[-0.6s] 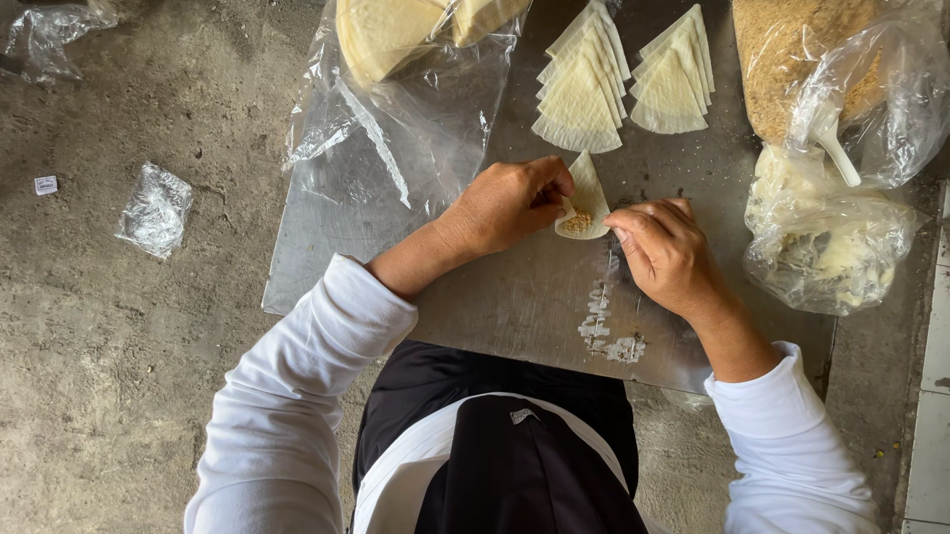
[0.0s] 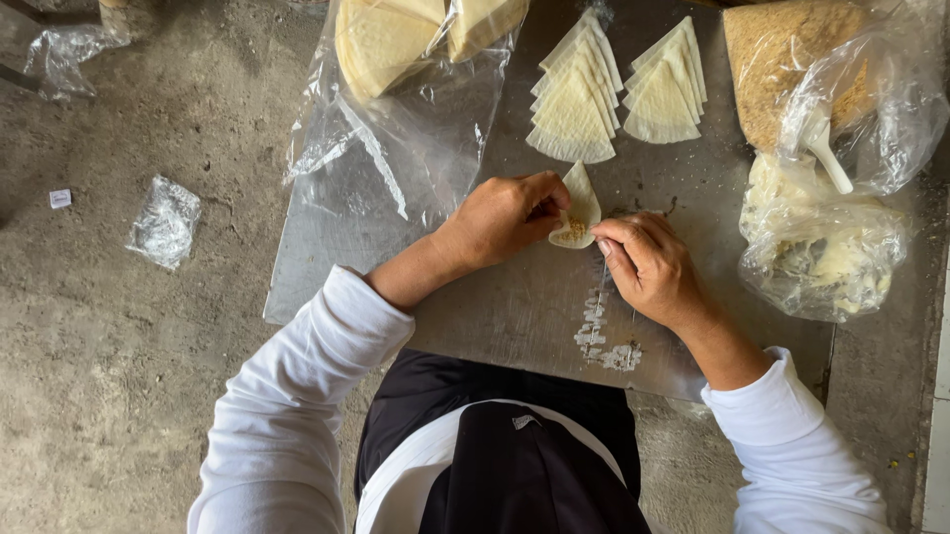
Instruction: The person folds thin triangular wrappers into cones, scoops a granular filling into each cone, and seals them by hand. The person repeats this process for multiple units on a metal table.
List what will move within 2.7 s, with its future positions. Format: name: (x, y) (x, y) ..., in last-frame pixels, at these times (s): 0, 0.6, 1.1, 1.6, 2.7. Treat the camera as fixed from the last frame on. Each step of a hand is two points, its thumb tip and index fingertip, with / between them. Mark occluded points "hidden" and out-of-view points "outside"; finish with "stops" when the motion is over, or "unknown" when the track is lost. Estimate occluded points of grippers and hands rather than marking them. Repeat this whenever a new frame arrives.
left hand: (558, 222)/(559, 204) (558, 219)/(557, 204) (550, 193)/(545, 182) (550, 175)/(510, 176) (529, 234)/(430, 161)
right hand: (601, 243)/(600, 230) (603, 245)/(605, 225) (628, 230)/(645, 214) (676, 229)/(687, 221) (771, 242)/(853, 240)

